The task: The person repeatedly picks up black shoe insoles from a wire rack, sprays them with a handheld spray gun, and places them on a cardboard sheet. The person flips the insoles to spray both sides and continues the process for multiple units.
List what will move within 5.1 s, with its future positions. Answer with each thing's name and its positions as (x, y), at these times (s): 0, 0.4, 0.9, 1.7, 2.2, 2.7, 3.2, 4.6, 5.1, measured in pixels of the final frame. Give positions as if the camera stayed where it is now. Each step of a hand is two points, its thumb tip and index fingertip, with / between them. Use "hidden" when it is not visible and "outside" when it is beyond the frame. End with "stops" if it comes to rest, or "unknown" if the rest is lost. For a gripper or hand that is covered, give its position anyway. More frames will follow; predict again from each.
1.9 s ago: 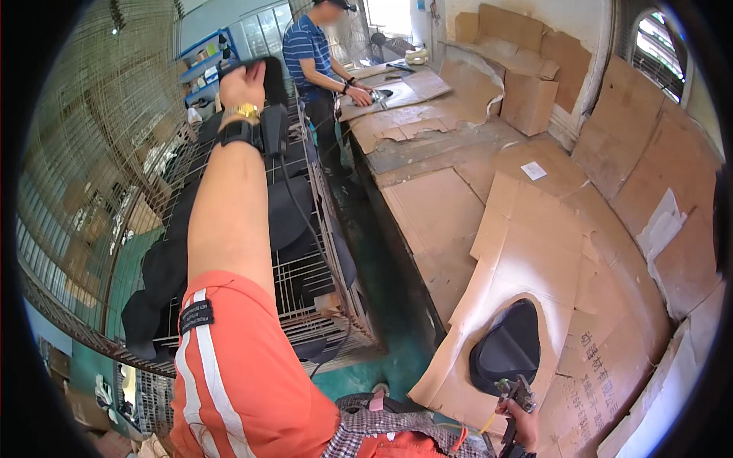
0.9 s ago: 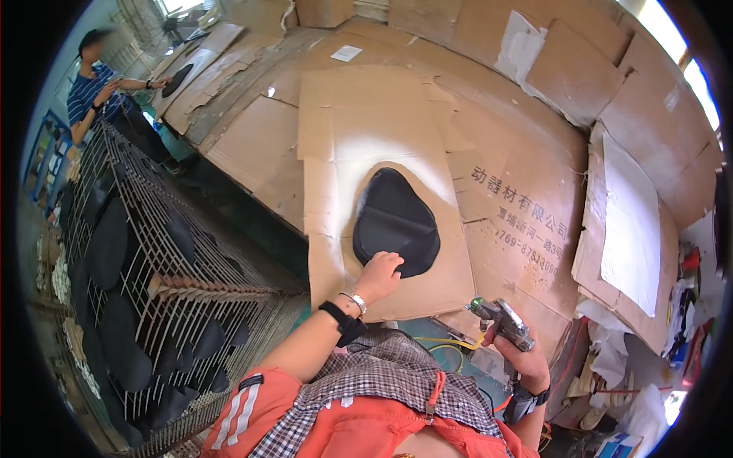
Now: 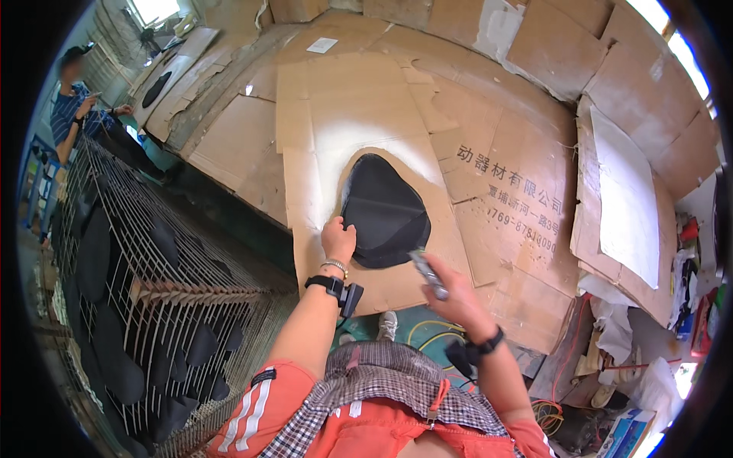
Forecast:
metal spray gun: (429, 275) (392, 273) (424, 270) (520, 352) (529, 371) (536, 345) (541, 350) (402, 214) (371, 259)
black insole piece: (385, 214) (382, 216) (381, 212) (381, 216) (381, 216) (381, 216) (383, 215) (384, 113) hidden
left hand: (352, 229)/(346, 225) (349, 213)/(343, 216) (369, 240)/(370, 231) (317, 248)/(314, 235) (329, 246)/(329, 239) (339, 240)/(340, 231) (346, 235)/(342, 228) (342, 93)/(340, 89) unknown
right hand: (427, 287)/(428, 257) (398, 282)/(395, 259) (417, 284)/(418, 254) (504, 374)/(514, 335) (513, 392)/(523, 353) (519, 370)/(527, 332) (527, 370)/(533, 334) (405, 205)/(397, 214) (374, 266)/(362, 256)

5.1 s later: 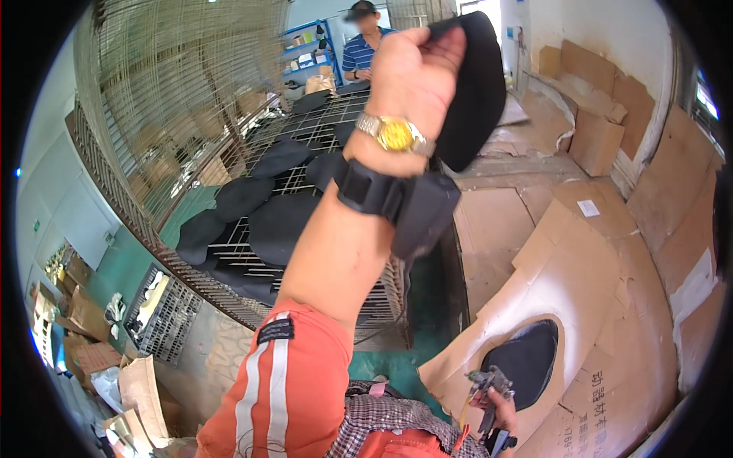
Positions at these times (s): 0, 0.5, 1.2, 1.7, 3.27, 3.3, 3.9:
metal spray gun: (493, 384) (469, 364) (497, 385) outside outside outside outside
black insole piece: (474, 92) (319, 58) hidden hidden hidden hidden hidden
left hand: (419, 27)/(428, 24) (284, 52)/(288, 46) (395, 35)/(401, 41) (511, 329)/(513, 327) (467, 344)/(468, 345) (469, 345)/(469, 345) (488, 355)/(491, 347)
right hand: (490, 389)/(490, 377) (466, 364)/(462, 361) (491, 399)/(490, 391) outside outside outside outside

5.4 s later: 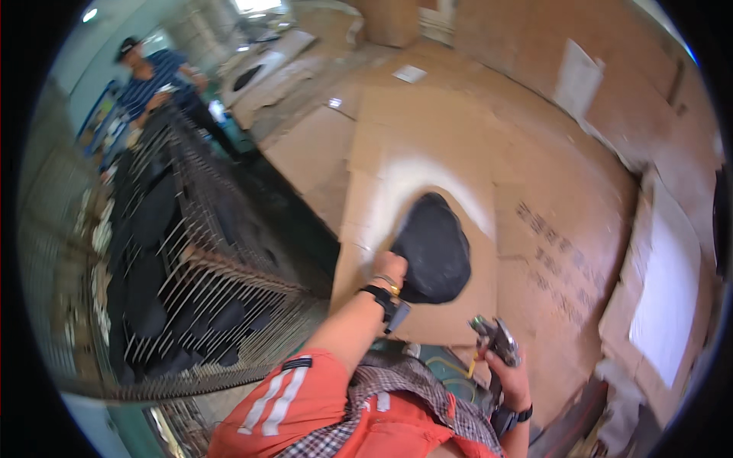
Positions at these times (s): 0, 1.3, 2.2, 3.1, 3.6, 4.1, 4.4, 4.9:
metal spray gun: (496, 339) (417, 258) (402, 251) (499, 428) (504, 436) (514, 420) (526, 421) (515, 427)
black insole piece: (432, 251) (184, 64) (137, 131) hidden hidden hidden hidden hidden
left hand: (404, 258)/(404, 257) (167, 65)/(160, 74) (159, 79)/(164, 80) (256, 227)/(264, 214) (320, 261)/(326, 253) (359, 265)/(362, 259) (369, 265)/(369, 257) (367, 256)/(366, 248)
right hand: (485, 356)/(490, 335) (411, 273)/(414, 249) (398, 266)/(396, 257) (478, 440)/(494, 418) (482, 444)/(488, 433) (498, 430)/(508, 410) (506, 433)/(517, 413) (495, 442)/(510, 409)

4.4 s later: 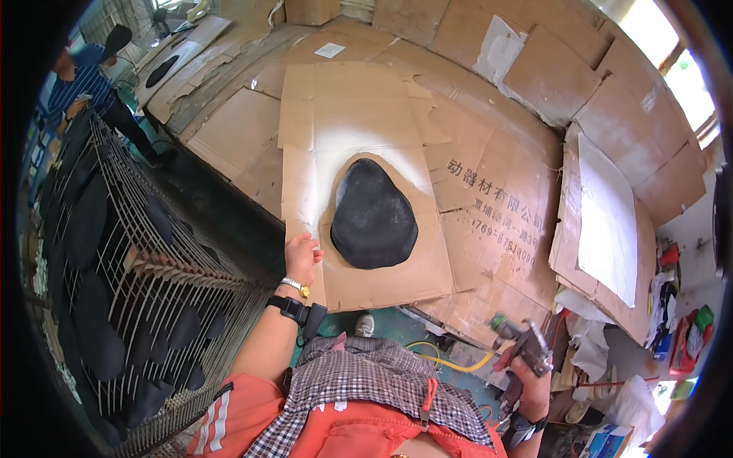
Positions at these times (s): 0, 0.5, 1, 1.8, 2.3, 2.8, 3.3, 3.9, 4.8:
metal spray gun: (526, 343) (521, 340) (523, 287) (398, 220) (388, 218) (362, 267) (257, 374) (230, 390) (500, 379)
black insole piece: (373, 216) (373, 216) (373, 216) (387, 182) (258, 54) (174, 245) hidden hidden hidden
left hand: (313, 242)/(311, 235) (308, 235)/(304, 227) (339, 232)/(335, 226) (365, 158)/(366, 157) (182, 41)/(197, 35) (64, 243)/(67, 191) unknown
right hand: (514, 359)/(513, 341) (508, 372)/(505, 339) (509, 325)/(508, 301) (384, 233)/(381, 232) (394, 221)/(389, 225) (382, 253)/(372, 247) (325, 312)/(315, 300) (301, 332)/(288, 311) (487, 369)/(489, 348)

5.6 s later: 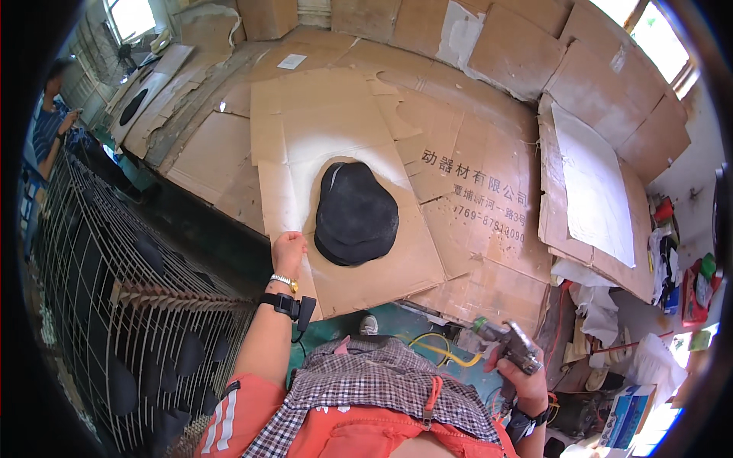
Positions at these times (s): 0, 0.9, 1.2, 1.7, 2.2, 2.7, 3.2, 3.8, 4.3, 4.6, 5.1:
metal spray gun: (512, 346) (500, 291) (486, 239) (476, 240) (465, 241) stops
black insole piece: (356, 213) (356, 213) (356, 213) (358, 134) (343, 120) (359, 199) (354, 212) (356, 223) (363, 226) (382, 227) (373, 178)
left hand: (304, 240)/(303, 236) (325, 152)/(324, 151) (350, 148)/(350, 147) (307, 179)/(310, 177) (308, 169)/(304, 164) (332, 182)/(340, 165) (345, 232)/(348, 221) (340, 250)/(332, 247) (340, 244)/(327, 242) (349, 246)/(329, 237) (335, 231)/(333, 241)
right hand: (499, 362)/(499, 332) (486, 305)/(492, 288) (477, 252)/(495, 231) (376, 116)/(385, 111) (360, 114)/(360, 108) (358, 157)/(353, 147) (379, 220)/(373, 214) (411, 258)/(421, 247) (403, 234)/(406, 218) (426, 209)/(432, 194) (396, 135)/(401, 109)

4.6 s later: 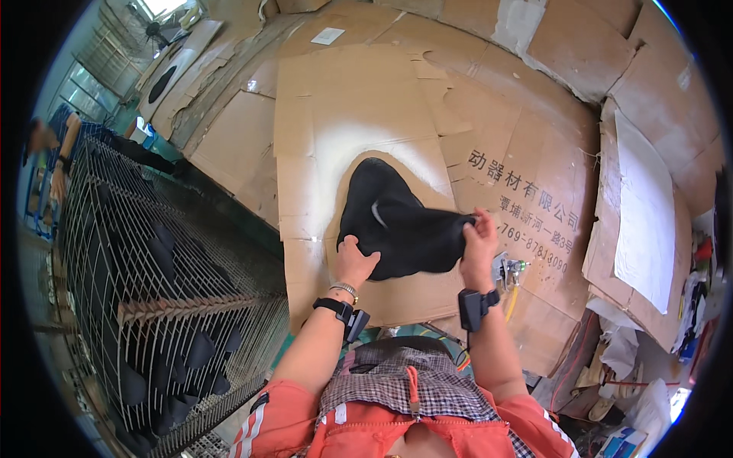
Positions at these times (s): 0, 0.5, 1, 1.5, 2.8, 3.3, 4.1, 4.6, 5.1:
metal spray gun: (507, 271) (507, 271) (499, 270) (527, 286) (490, 442) (458, 277) (450, 267) (433, 346) (479, 365)
black insole piece: (412, 238) (404, 188) (392, 240) (385, 249) (383, 237) (386, 231) hidden (107, 351) hidden
left hand: (374, 254)/(354, 240) (360, 237)/(357, 247) (359, 265)/(351, 250) (340, 269)/(352, 252) (345, 262)/(342, 254) (358, 233)/(362, 213) unknown
right hand: (464, 227)/(474, 210) (435, 148)/(444, 113) (484, 294)/(499, 269) (512, 298)/(533, 272) (478, 445)/(495, 403) (448, 286)/(451, 268) (447, 261)/(447, 255) (441, 329)/(436, 320) (469, 360)/(480, 330)

